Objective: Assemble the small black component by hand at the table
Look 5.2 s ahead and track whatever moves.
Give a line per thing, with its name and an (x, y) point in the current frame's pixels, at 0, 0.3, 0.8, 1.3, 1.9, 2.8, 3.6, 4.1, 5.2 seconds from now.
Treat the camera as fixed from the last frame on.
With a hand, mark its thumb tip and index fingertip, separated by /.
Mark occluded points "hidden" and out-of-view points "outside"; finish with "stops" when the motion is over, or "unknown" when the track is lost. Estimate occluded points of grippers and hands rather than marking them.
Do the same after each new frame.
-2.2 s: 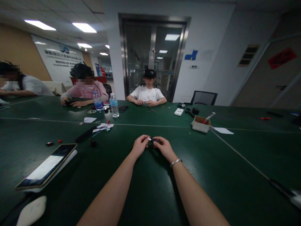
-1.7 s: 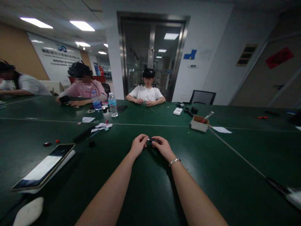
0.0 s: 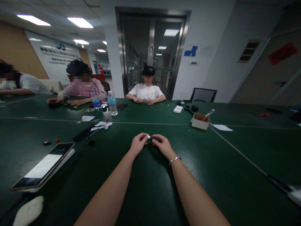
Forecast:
small black component with metal tip: (151, 138) (151, 138) (151, 139) (153, 142) (153, 141) (153, 142) (154, 141) (176, 140) (189, 127)
left hand: (149, 137)/(149, 135) (148, 136)/(148, 135) (148, 136)/(148, 137) (148, 138)/(150, 137) (148, 137)/(149, 138) (148, 137)/(149, 136) (150, 138)/(150, 137) (147, 135)/(148, 136) (111, 130)/(104, 126)
right hand: (152, 141)/(152, 137) (152, 141)/(151, 137) (152, 142)/(151, 137) (152, 144)/(151, 140) (152, 144)/(151, 141) (152, 143)/(151, 140) (152, 144)/(151, 140) (173, 141)/(175, 140) (184, 129)/(184, 127)

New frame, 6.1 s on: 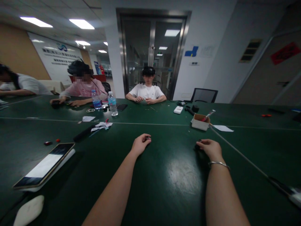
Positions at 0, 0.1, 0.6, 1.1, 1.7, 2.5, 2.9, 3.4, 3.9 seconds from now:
left hand: (151, 140)/(151, 136) (150, 140)/(151, 136) (150, 140)/(151, 137) (147, 137)/(147, 134) (148, 137)/(147, 138) (147, 134)/(146, 144) (147, 135)/(146, 145) (150, 138)/(150, 138) (148, 136)/(147, 143)
right hand: (196, 143)/(199, 142) (197, 142)/(199, 142) (201, 143)/(205, 140) (149, 136)/(147, 139) (151, 141)/(153, 137) (151, 143)/(153, 138) (152, 140)/(152, 138) (154, 136)/(155, 139) (152, 139)/(153, 137)

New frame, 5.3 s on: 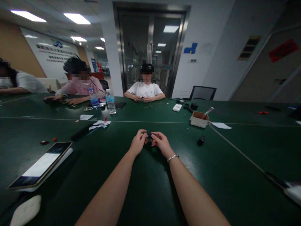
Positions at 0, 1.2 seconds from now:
left hand: (146, 134)/(147, 133) (147, 133)/(146, 140)

